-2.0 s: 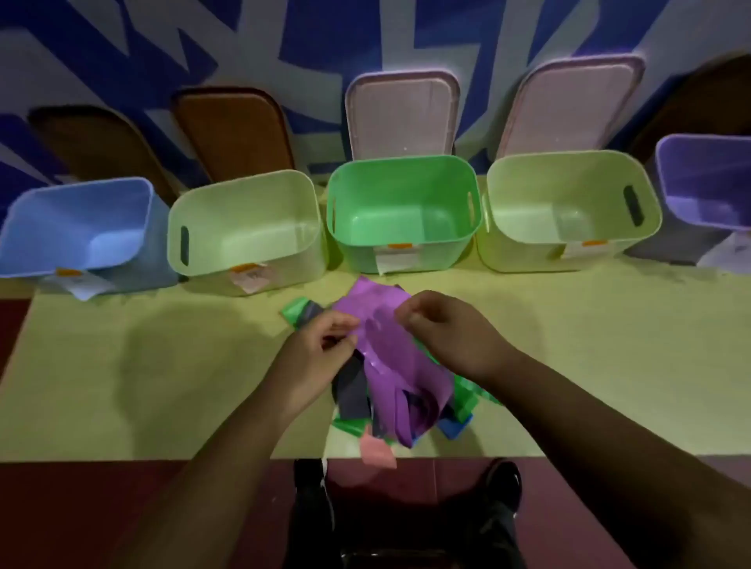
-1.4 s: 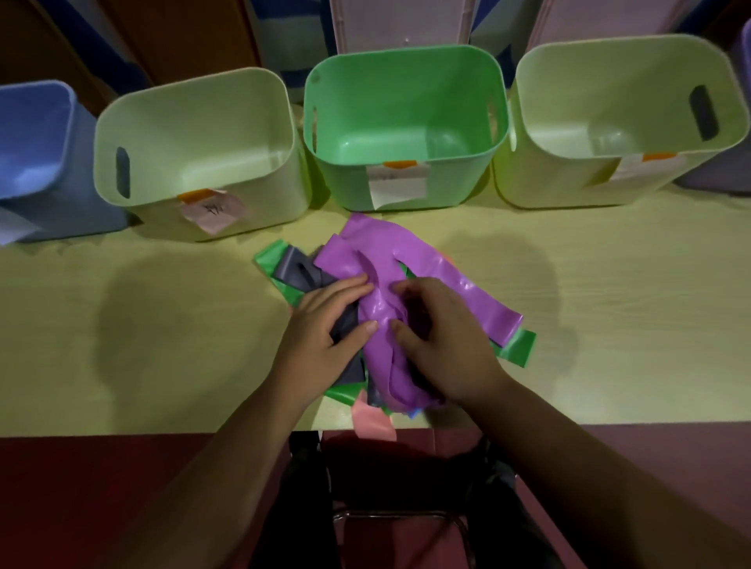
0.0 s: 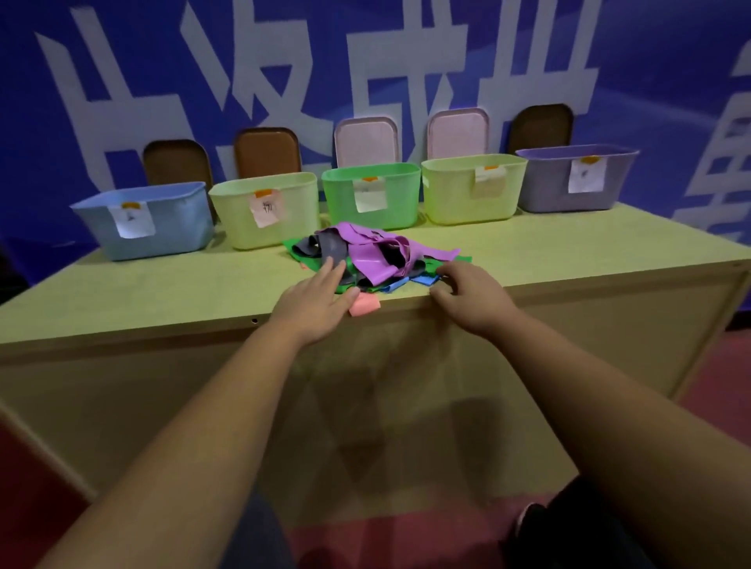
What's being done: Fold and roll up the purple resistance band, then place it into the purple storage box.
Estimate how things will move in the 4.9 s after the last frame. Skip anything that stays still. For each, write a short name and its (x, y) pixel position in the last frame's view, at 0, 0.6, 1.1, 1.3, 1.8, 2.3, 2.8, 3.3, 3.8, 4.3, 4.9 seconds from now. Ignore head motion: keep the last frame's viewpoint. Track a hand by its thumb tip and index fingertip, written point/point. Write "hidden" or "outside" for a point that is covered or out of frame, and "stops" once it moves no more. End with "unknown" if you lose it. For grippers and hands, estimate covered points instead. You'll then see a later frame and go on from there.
purple resistance band: (387, 243) (391, 241) (397, 218) (398, 198) (402, 204) (388, 364) (402, 410) (412, 415) (408, 430) (406, 433) (407, 436)
left hand: (359, 286)/(344, 257) (382, 270)/(380, 230) (398, 278)/(399, 253) (400, 270)/(394, 254) (388, 196)/(385, 157) (385, 346)/(402, 332) (386, 380)/(401, 382) (407, 384)/(411, 365) (406, 401)/(412, 379) (405, 404)/(412, 387) (407, 409)/(418, 390)
right hand: (435, 287)/(439, 275) (409, 254)/(408, 269) (433, 220)/(422, 229) (432, 188)/(419, 195) (428, 157)/(414, 170) (413, 322)/(411, 340) (408, 375)/(406, 372) (413, 373)/(411, 379) (412, 380)/(411, 394) (412, 389)/(407, 401) (413, 394)/(412, 402)

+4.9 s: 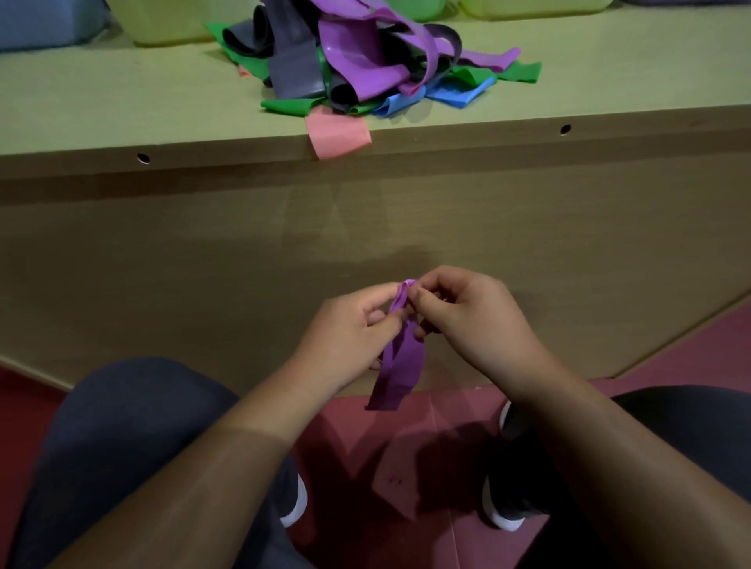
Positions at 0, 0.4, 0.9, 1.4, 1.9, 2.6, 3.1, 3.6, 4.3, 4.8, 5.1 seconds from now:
purple resistance band: (401, 350) (406, 352) (410, 354) (401, 355) (407, 355) (415, 366) (399, 315) (390, 310) (384, 325) (407, 297) (421, 327)
left hand: (405, 311)/(423, 286) (413, 314)/(422, 286) (401, 297)/(418, 291) (380, 310)/(383, 314) (391, 315)/(405, 309) (391, 313)/(401, 313) (381, 306)/(389, 299) (370, 321)/(382, 296) (378, 300)/(377, 289) (388, 307)/(385, 278) (382, 322)/(381, 308)
right hand: (416, 291)/(413, 303) (418, 297)/(417, 305) (416, 300)/(421, 306) (421, 316)/(423, 319) (420, 317)/(417, 320) (409, 323)/(413, 326) (421, 312)/(420, 312) (428, 300)/(425, 303) (416, 294)/(420, 299) (453, 248)/(467, 264) (439, 271)/(451, 289)

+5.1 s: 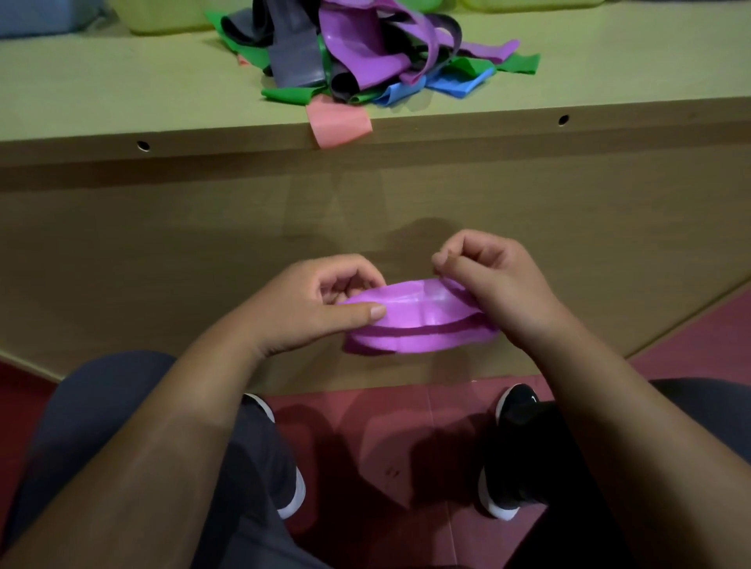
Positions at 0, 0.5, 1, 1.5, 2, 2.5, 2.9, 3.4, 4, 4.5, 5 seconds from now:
purple resistance band: (420, 317) (403, 342) (390, 309) (401, 351) (433, 354) (398, 335) (389, 338) (399, 336) (391, 299) (431, 245) (433, 240)
purple resistance band: (399, 14) (399, 14) (399, 14) (399, 14) (399, 14) (399, 14) (399, 14) (399, 14) (399, 14) outside outside
left hand: (382, 311)/(381, 297) (343, 325)/(348, 331) (357, 299)/(372, 289) (358, 343)/(355, 338) (395, 311)/(398, 303) (388, 310)/(402, 300) (391, 306)/(400, 296) (389, 295)/(398, 285) (383, 253)/(390, 240) (383, 20)/outside outside
right hand: (439, 262)/(450, 279) (418, 300)/(449, 320) (414, 289)/(432, 307) (419, 317)/(440, 327) (406, 293)/(417, 309) (402, 304)/(412, 306) (405, 311)/(407, 312) (408, 300)/(412, 302) (405, 266)/(403, 273) (449, 186)/(445, 198) (442, 160)/(442, 174)

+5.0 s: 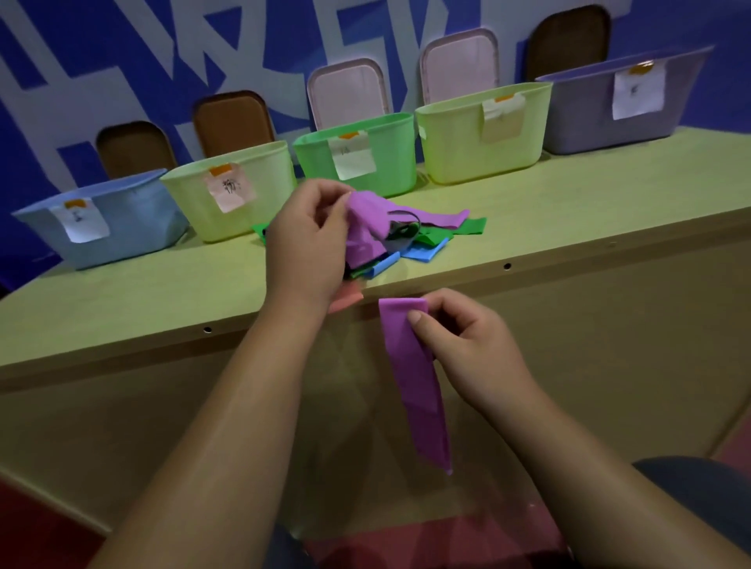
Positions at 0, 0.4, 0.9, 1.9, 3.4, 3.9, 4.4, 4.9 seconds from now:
purple resistance band: (417, 378) (416, 378) (416, 412) (418, 425) (445, 455) (459, 458) (450, 471) (502, 504)
purple resistance band: (366, 223) (344, 264) (356, 386) (387, 460) (397, 464) (388, 442) (375, 439) (396, 456)
left hand: (345, 198)/(353, 194) (313, 275)/(314, 272) (347, 382)/(352, 388) (371, 391)/(372, 387) (400, 421)/(390, 409) (370, 414)/(379, 396) (372, 401)/(365, 399) (373, 457)/(359, 446)
right hand: (414, 316)/(415, 327) (425, 324)/(426, 339) (406, 364)/(420, 384) (409, 383)/(403, 395) (407, 406)/(413, 416) (427, 421)/(437, 424) (397, 404)/(404, 420) (426, 440)/(441, 442)

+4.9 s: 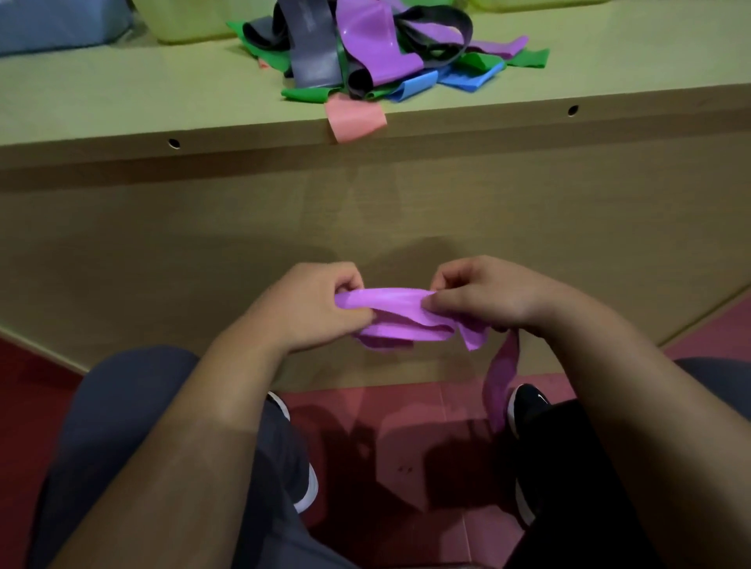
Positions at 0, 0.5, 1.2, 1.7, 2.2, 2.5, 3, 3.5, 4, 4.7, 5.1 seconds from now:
purple resistance band: (498, 366) (484, 378) (457, 361) (453, 333) (461, 366) (401, 329) (419, 349) (406, 329) (409, 335) (377, 318) (397, 315)
purple resistance band: (397, 316) (394, 348) (410, 329) (394, 326) (371, 343) (391, 355) (385, 355) (386, 341) (394, 342) (373, 323) (394, 317)
left hand: (371, 315)/(356, 304) (388, 355)/(324, 369) (379, 323)/(395, 316) (377, 295)/(382, 301) (369, 300)/(372, 302) (380, 298)/(385, 300) (385, 284)/(390, 291) (383, 282)/(390, 288) (389, 304)/(395, 293) (373, 286)/(385, 265) (383, 275)/(384, 249)
right hand: (428, 304)/(443, 308) (429, 329)/(444, 341) (414, 301)/(399, 300) (420, 283)/(421, 300) (415, 332)/(404, 324) (396, 309)/(394, 308) (393, 296)/(398, 300) (393, 295)/(397, 301) (394, 295)/(400, 297) (388, 301)/(383, 285) (386, 306)/(377, 270)

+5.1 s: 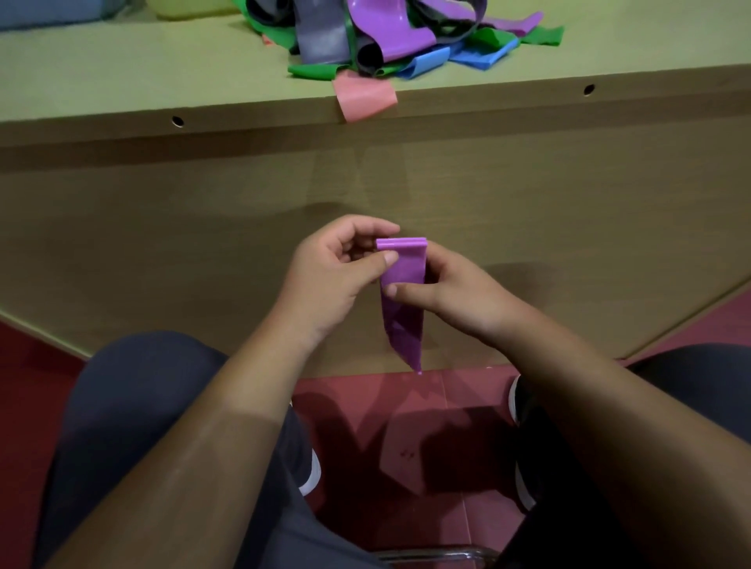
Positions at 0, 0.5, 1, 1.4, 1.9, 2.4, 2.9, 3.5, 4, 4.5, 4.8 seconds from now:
purple resistance band: (404, 300) (402, 295) (419, 311) (433, 313) (438, 304) (453, 201) (446, 199) (453, 174) (466, 161) (474, 285) (480, 286)
purple resistance band: (401, 303) (401, 297) (418, 314) (432, 315) (438, 307) (453, 204) (446, 201) (453, 177) (466, 164) (474, 288) (480, 288)
purple resistance band: (384, 26) (384, 26) (384, 26) (384, 26) (384, 26) (384, 26) (376, 4) outside outside (393, 255) (433, 391)
left hand: (391, 260)/(391, 233) (382, 249)/(381, 228) (387, 253)/(386, 234) (399, 267)/(401, 247) (415, 244)/(424, 222) (381, 16)/outside (406, 45)/(426, 16) outside outside (428, 270)/(427, 257) (434, 295)/(431, 287)
right hand: (393, 291)/(383, 255) (387, 281)/(377, 263) (405, 277)/(396, 268) (421, 289)/(424, 287) (438, 254)/(435, 251) (462, 119)/(467, 132) (448, 111)/(457, 126) (454, 96)/(454, 93) (470, 100)/(455, 68) (474, 224)/(464, 215) (482, 264)/(453, 261)

